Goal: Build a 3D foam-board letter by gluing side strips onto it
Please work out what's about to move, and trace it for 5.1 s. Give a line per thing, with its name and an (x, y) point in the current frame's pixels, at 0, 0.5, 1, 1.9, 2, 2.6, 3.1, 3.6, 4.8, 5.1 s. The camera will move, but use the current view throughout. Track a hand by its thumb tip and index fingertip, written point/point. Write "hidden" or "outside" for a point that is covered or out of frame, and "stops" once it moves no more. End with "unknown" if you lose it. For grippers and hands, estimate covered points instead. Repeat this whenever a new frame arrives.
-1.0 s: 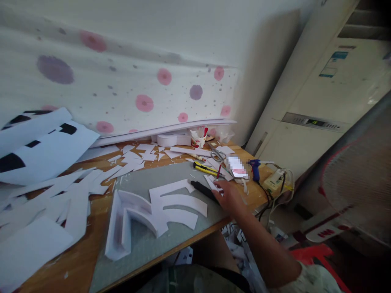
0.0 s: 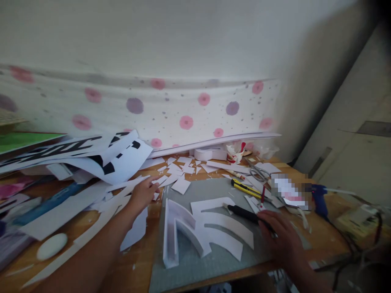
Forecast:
black utility knife: (249, 216) (249, 215) (249, 215) (249, 215) (249, 215) (250, 216) (262, 274) outside outside outside
long white foam-board strip: (228, 167) (221, 165) (204, 165) outside outside outside outside outside outside outside
left hand: (160, 182)/(161, 177) (154, 183)/(154, 180) (152, 183)/(154, 180) outside/(191, 281) outside/(200, 284) outside outside outside outside outside
right hand: (261, 220)/(257, 214) (218, 168)/(219, 164) (218, 171)/(210, 159) outside outside (244, 217)/(241, 208) (255, 282)/(239, 249) outside outside outside

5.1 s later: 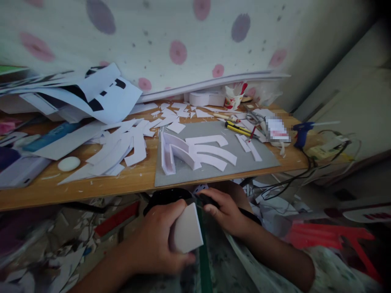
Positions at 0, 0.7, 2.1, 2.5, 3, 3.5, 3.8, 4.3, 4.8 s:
black utility knife: (214, 203) (222, 194) (216, 206) (221, 195) (195, 184) (201, 189) (198, 191) (182, 190) (169, 193)
long white foam-board strip: (185, 232) (191, 208) (187, 224) (174, 222) (118, 201) (118, 189) (116, 188) (114, 189) (111, 188)
right hand: (206, 210)/(196, 199) (202, 196)/(203, 194) (209, 205)/(206, 206) (206, 197)/(208, 201) (181, 189)/(183, 186) (188, 195)/(190, 192) (187, 196)/(188, 193) (175, 196)/(174, 193) (163, 189)/(166, 196)

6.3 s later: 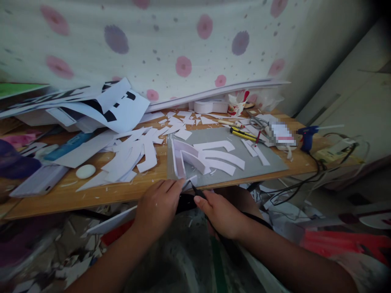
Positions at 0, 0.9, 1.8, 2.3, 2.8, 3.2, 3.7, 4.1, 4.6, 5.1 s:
black utility knife: (203, 199) (201, 201) (242, 178) (253, 155) (261, 161) stops
long white foam-board strip: (136, 211) (133, 211) (93, 149) stops
small rectangular white foam-board piece: (193, 180) (194, 180) (168, 144) (179, 167) (179, 168) stops
left hand: (177, 190)/(183, 182) (190, 178)/(186, 182) (160, 137)/(159, 141) (174, 160)/(172, 165) (175, 163)/(175, 166) (174, 165)/(172, 169) (175, 166)/(172, 171) (175, 168)/(175, 172) (175, 169)/(176, 171) (170, 165)/(171, 168)
right hand: (195, 198)/(197, 208) (194, 200)/(195, 210) (235, 173)/(226, 166) (248, 156)/(250, 146) (224, 155)/(215, 150) (180, 161)/(176, 165) (181, 162)/(175, 166) (181, 163)/(178, 166) (181, 163)/(178, 166) (183, 157)/(176, 160)

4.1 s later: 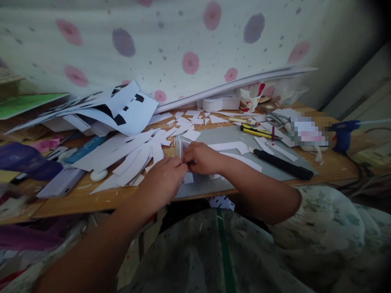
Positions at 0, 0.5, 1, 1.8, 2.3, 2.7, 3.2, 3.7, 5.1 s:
black utility knife: (282, 164) (282, 164) (282, 164) (282, 164) (282, 164) (282, 164) (282, 164) (282, 164) (285, 153)
small rectangular white foam-board piece: (188, 177) (189, 177) (186, 176) (184, 163) (185, 173) (185, 174) (186, 175) (187, 175) (231, 211)
left hand: (182, 173)/(182, 177) (183, 174)/(183, 177) (177, 171)/(177, 174) (176, 170)/(178, 173) (177, 170)/(182, 167) (177, 171)/(182, 166) (179, 173)/(182, 168) (180, 175)/(183, 168) (236, 202)/(225, 211)
right hand: (189, 167)/(185, 171) (188, 168)/(185, 170) (190, 161)/(183, 165) (188, 160)/(186, 155) (188, 161)/(182, 162) (188, 161)/(184, 164) (187, 166)/(184, 168) (184, 164)/(185, 166) (281, 158)/(281, 150)

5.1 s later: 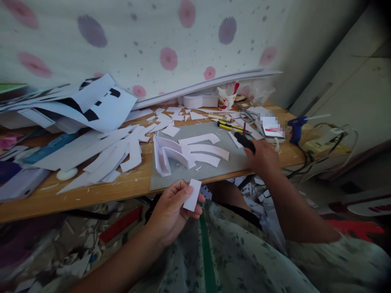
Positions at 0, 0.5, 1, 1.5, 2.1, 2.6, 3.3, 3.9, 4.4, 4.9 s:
black utility knife: (248, 145) (226, 205) (221, 211) (220, 206) (220, 213) (219, 208) (226, 199) (216, 210) (219, 220) (216, 222)
small rectangular white foam-board piece: (192, 195) (198, 194) (199, 199) (199, 204) (200, 212) (200, 216) (200, 215) (194, 203) stops
left hand: (196, 186)/(189, 196) (200, 198)/(192, 193) (203, 204)/(199, 200) (202, 211)/(198, 210) (204, 217)/(201, 216) (203, 220)/(203, 218) (204, 218)/(200, 220) (199, 204)/(195, 209) stops
right hand: (245, 149)/(247, 143) (223, 216)/(212, 195) (217, 226)/(213, 211) (214, 220)/(215, 207) (216, 231)/(215, 214) (216, 228)/(214, 210) (222, 206)/(219, 200) (214, 222)/(208, 213) (218, 210)/(213, 228) (213, 216)/(218, 230)

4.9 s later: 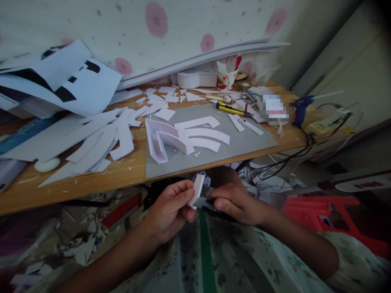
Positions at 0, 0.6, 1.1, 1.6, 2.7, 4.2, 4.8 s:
black utility knife: (222, 211) (222, 211) (249, 164) (251, 132) (259, 139) (259, 139) (253, 135)
small rectangular white foam-board piece: (197, 191) (199, 193) (192, 187) (176, 179) (154, 155) (196, 180) (192, 175)
left hand: (199, 191)/(195, 198) (201, 192)/(197, 199) (193, 187)/(189, 196) (176, 182)/(174, 188) (141, 157)/(153, 149) (196, 181)/(203, 175) (195, 173)/(193, 184)
right hand: (218, 204)/(221, 216) (216, 205)/(219, 216) (242, 155)/(234, 157) (240, 133)/(241, 126) (152, 138)/(157, 142) (195, 172)/(192, 171) (250, 136)/(251, 128)

